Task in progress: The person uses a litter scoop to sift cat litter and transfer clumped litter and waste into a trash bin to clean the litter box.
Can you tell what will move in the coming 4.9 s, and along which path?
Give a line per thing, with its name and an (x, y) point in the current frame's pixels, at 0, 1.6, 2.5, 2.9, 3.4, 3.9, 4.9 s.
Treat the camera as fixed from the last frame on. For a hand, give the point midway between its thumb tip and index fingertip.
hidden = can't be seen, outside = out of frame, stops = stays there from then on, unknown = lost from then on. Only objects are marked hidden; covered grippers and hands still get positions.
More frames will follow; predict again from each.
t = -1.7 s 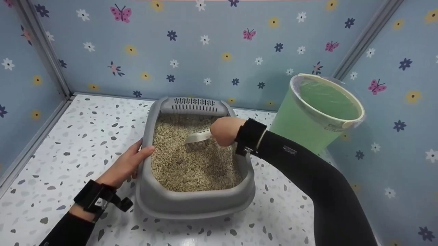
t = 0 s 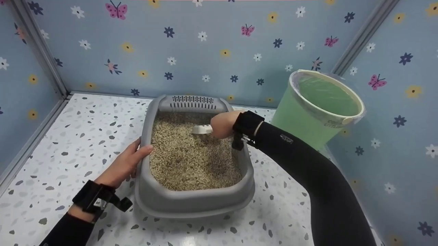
white slotted litter scoop: (201, 131) (207, 125) (195, 120) (196, 130) (195, 135) (193, 124) (209, 131)
right hand: (217, 130) (220, 120) (210, 121) (209, 128) (215, 132) (211, 122) (219, 121)

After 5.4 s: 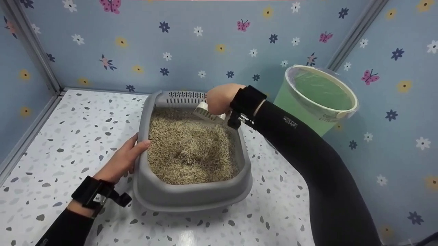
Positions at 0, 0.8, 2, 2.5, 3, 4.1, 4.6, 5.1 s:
white slotted litter scoop: (208, 115) (220, 141) (183, 159) (172, 162) (168, 156) (168, 144) (167, 138) (166, 140)
right hand: (215, 106) (224, 116) (198, 151) (188, 159) (184, 149) (184, 137) (184, 131) (182, 137)

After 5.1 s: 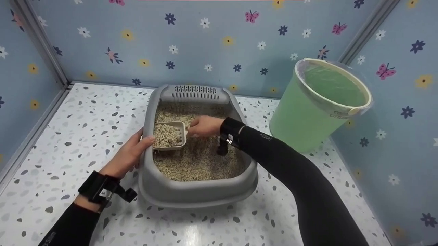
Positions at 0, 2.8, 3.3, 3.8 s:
white slotted litter scoop: (171, 135) hidden (205, 130) hidden

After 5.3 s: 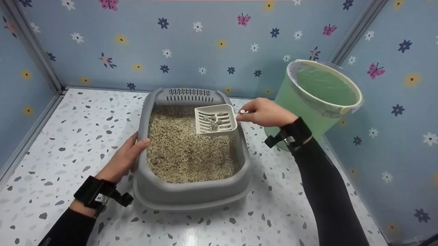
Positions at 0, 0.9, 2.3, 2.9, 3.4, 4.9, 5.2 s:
white slotted litter scoop: (216, 120) (265, 81) (311, 78) (283, 67) (183, 113) (172, 127) (163, 131)
right hand: (237, 118) (286, 90) (333, 87) (296, 82) (204, 112) (186, 121) (175, 124)

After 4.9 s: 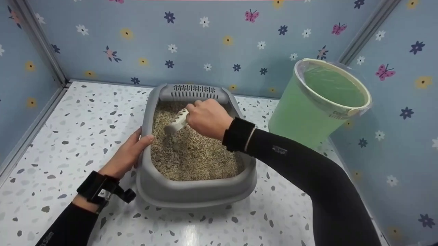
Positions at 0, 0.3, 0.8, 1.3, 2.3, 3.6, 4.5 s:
white slotted litter scoop: (177, 124) (167, 127) (179, 129) (177, 147) (188, 142) (214, 139) (190, 144)
right hand: (191, 118) (180, 121) (187, 118) (186, 128) (193, 118) (226, 125) (202, 134)

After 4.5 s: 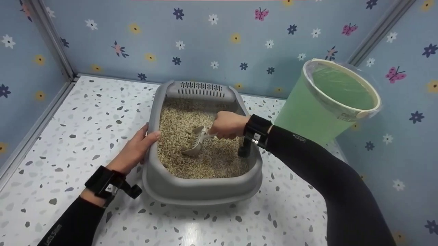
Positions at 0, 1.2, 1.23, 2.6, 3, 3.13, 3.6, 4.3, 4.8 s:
white slotted litter scoop: (196, 142) (183, 135) (183, 135) (192, 112) (202, 105) (204, 105) (202, 108) (202, 100) (206, 99)
right hand: (208, 132) (195, 130) (195, 130) (216, 112) (225, 109) (226, 109) (225, 110) (232, 102) unknown

